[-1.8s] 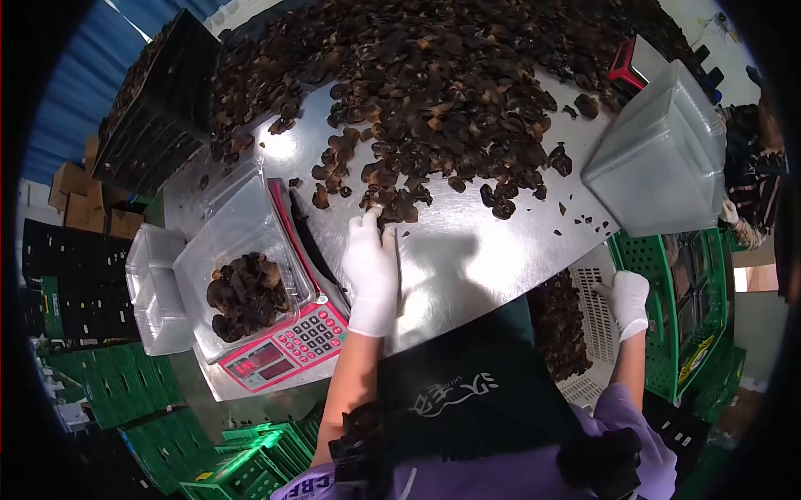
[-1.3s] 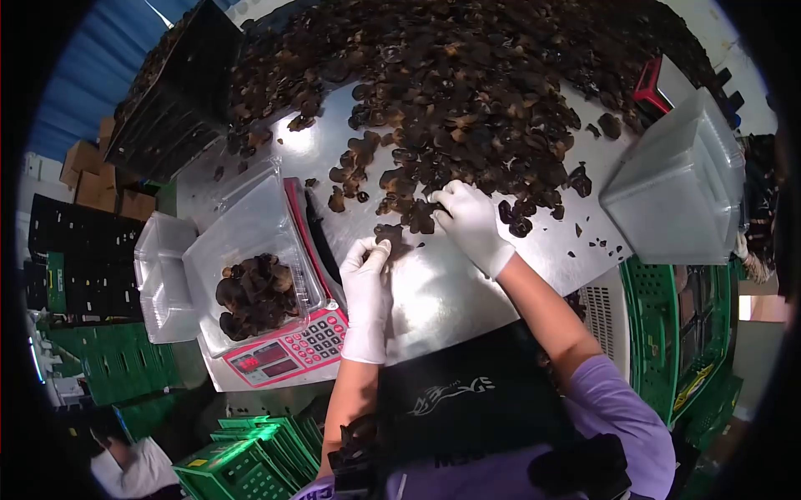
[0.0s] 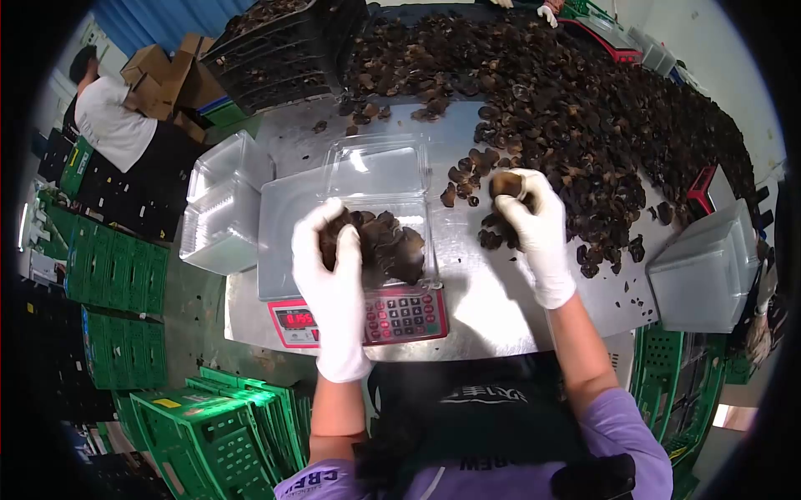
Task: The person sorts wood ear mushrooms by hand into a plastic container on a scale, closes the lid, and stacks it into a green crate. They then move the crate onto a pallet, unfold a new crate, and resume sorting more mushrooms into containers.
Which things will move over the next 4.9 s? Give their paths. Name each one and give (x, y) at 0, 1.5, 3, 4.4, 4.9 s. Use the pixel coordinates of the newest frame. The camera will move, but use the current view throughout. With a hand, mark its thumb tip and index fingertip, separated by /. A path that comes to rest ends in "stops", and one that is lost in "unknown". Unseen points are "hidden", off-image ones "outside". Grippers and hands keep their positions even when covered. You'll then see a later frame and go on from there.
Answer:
dark brown wood ear mushroom: (333, 237) (370, 221) hidden hidden hidden
large tan-brown wood ear mushroom: (507, 187) (424, 214) (397, 228) (388, 215) (388, 215)
left hand: (356, 234)/(346, 209) (376, 217)/(370, 211) (333, 231)/(330, 231) (290, 285)/(278, 266) (471, 331)/(482, 313)
right hand: (502, 203)/(511, 201) (438, 221)/(438, 210) (417, 254)/(414, 223) (506, 223)/(510, 211) (502, 156)/(496, 156)

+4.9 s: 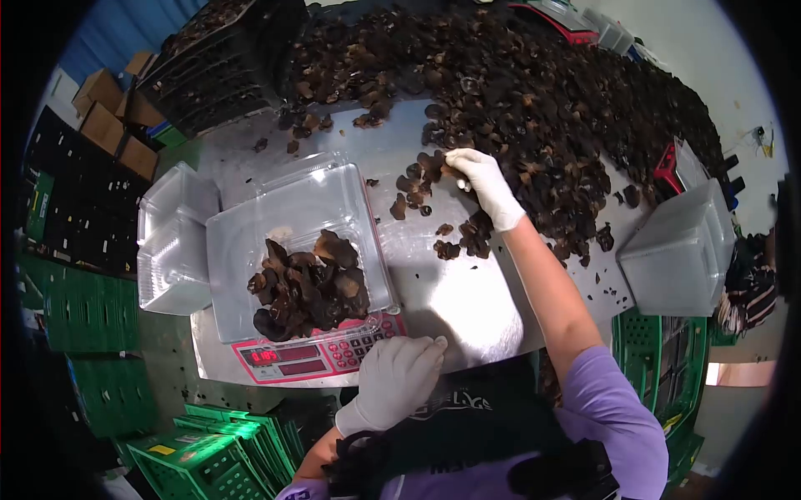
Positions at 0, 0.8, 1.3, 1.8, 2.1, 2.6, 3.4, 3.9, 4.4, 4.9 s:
clear plastic clamshell container: (310, 260) (310, 260) (310, 260) (310, 260) (310, 260) (302, 295) (290, 303) (296, 267) (303, 259) (302, 262)
curled brown wood ear mushroom: (434, 164) (476, 244) (258, 288) (277, 281) (277, 281) hidden hidden hidden hidden hidden
small dark wood ear mushroom: hidden hidden (421, 268) (440, 258) (460, 278) hidden hidden hidden hidden hidden
left hand: (435, 359)/(443, 342) (463, 283)/(453, 253) (272, 294)/(253, 275) (214, 308)/(201, 291) (212, 263)/(202, 243) (204, 282)/(233, 270) (257, 377)/(237, 337) (233, 314)/(228, 298) (243, 292)/(235, 297) (214, 262)/(202, 242)
right hand: (452, 161)/(446, 160) (482, 240)/(467, 241) (425, 293)/(408, 256) (449, 275)/(448, 254) (464, 289)/(461, 257) (391, 319)/(371, 307) (358, 329)/(359, 316) (371, 303)/(363, 300) (399, 312)/(387, 298) (402, 323)/(392, 298)

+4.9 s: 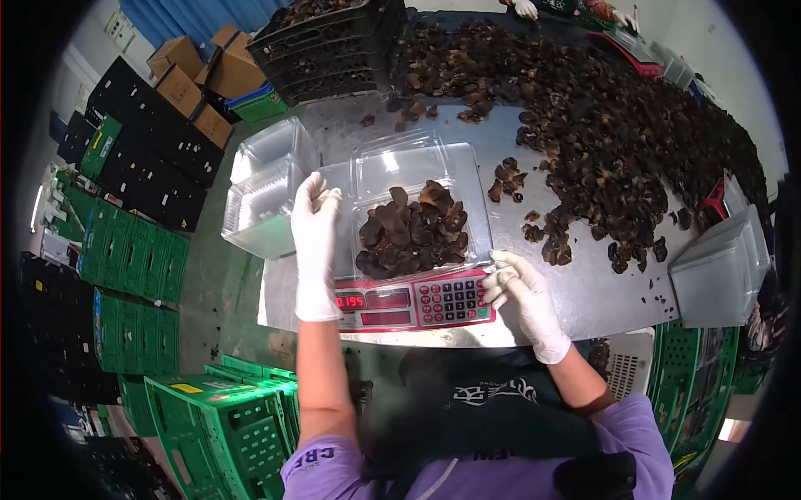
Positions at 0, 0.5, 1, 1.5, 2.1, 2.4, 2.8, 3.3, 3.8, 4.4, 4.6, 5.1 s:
clear plastic clamshell container: (411, 217) (406, 214) (404, 214) (411, 221) (410, 217) (410, 217) (407, 213) (402, 231) (404, 229) (382, 213) (385, 213) (387, 224)
small brown wood ear mushroom: hidden hidden hidden (534, 232) (527, 222) (471, 202) (445, 211) hidden hidden hidden hidden hidden
left hand: (340, 193)/(325, 176) (329, 165)/(346, 164) (318, 162)/(339, 156) (343, 172)/(340, 164) (315, 220)/(309, 200) (333, 205)/(325, 189) (321, 163)/(338, 162) (362, 269)/(341, 248) (350, 268)/(340, 248) (272, 165)/(304, 147) (271, 160)/(303, 145) (347, 267)/(333, 243)
right hand: (503, 274)/(494, 254) (487, 266)/(474, 247) (395, 194)/(412, 192) (604, 324)/(608, 313) (529, 225)/(525, 221) (469, 213)/(464, 188) (485, 241)/(485, 215) (479, 237)/(465, 250) (468, 242)/(466, 248) (418, 200)/(426, 197) (414, 187)/(421, 184) (573, 291)/(573, 290)

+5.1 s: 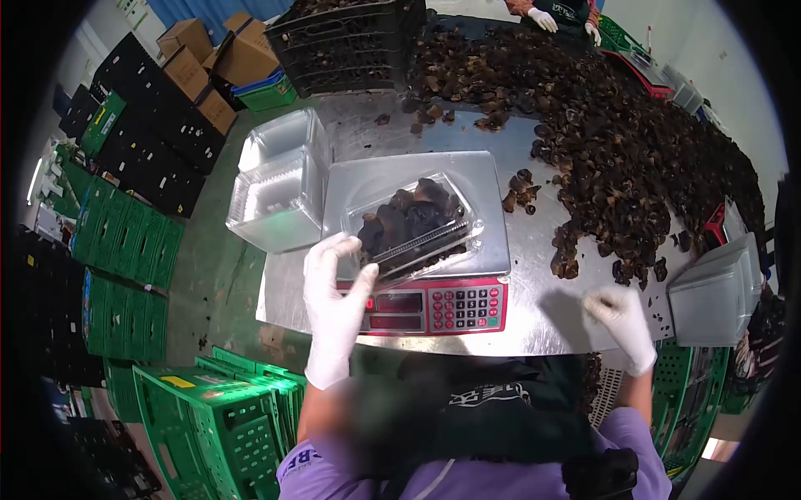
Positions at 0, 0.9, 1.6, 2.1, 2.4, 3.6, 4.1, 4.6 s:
clear plastic clamshell container: (411, 227) (299, 291) (203, 405) hidden hidden hidden hidden hidden
clear plastic clamshell container: hidden hidden hidden (284, 181) (289, 175) (459, 223) stops
handful of wood ear mushrooms: hidden hidden hidden hidden hidden (563, 262) (581, 232) (577, 280)
left hand: (366, 270)/(354, 243) (277, 375)/(242, 345) (202, 428)/(201, 428) (270, 225)/(277, 209) (260, 203)/(252, 186) (564, 272)/(564, 253) (581, 238)/(576, 219) (575, 286)/(581, 265)
right hand: (585, 305)/(583, 305) (375, 303)/(373, 281) (538, 303)/(531, 302) (573, 342)/(570, 337) (604, 342)/(602, 338) (611, 282)/(614, 270) (600, 284)/(600, 281) (609, 260)/(613, 268)

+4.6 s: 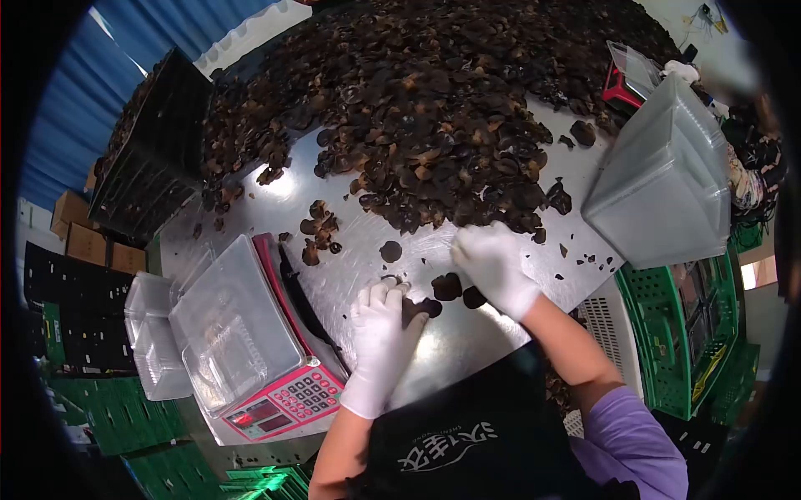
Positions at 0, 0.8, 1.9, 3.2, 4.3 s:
handful of wood ear mushrooms: (411, 309) (387, 291) (390, 285) (374, 309) (427, 311)
left hand: (416, 314)/(404, 291) (391, 314)/(384, 296) (391, 298)/(380, 278) (375, 312)/(369, 298) (435, 339)/(416, 296)
right hand: (459, 247)/(470, 253) (474, 270)/(473, 249) (594, 342)/(601, 319) (580, 311)/(585, 305) (446, 339)/(433, 301)

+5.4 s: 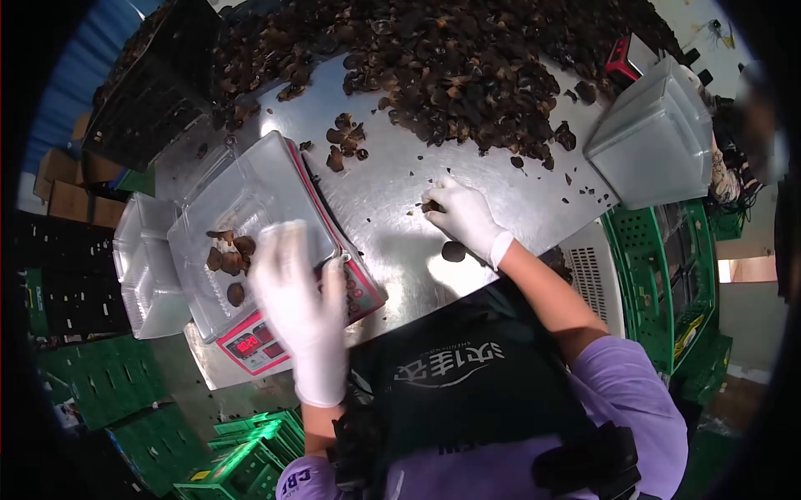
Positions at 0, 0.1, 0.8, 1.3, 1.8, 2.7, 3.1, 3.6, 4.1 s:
small brown wood ear mushroom: (432, 206) (441, 205) (250, 258) (250, 258) (250, 258) (250, 258) (250, 258) hidden hidden
round dark wood ear mushroom: (453, 251) (453, 251) (454, 254) (455, 256) (256, 266) (237, 287) stops
left hand: (322, 265)/(289, 220) (340, 247)/(321, 211) (402, 348)/(404, 331) (370, 353)/(365, 343) (360, 359)/(359, 353) (352, 303)/(339, 283) (382, 129)/(324, 120) (460, 149)/(434, 116) (461, 207)/(393, 172)
right hand: (432, 215)/(428, 202) (439, 212)/(437, 203) (233, 251)/(220, 214) (465, 269)/(464, 252) (274, 279)/(263, 257) (433, 234)/(433, 223) (593, 291)/(598, 275) (535, 138)/(542, 107) (438, 180)/(430, 139)

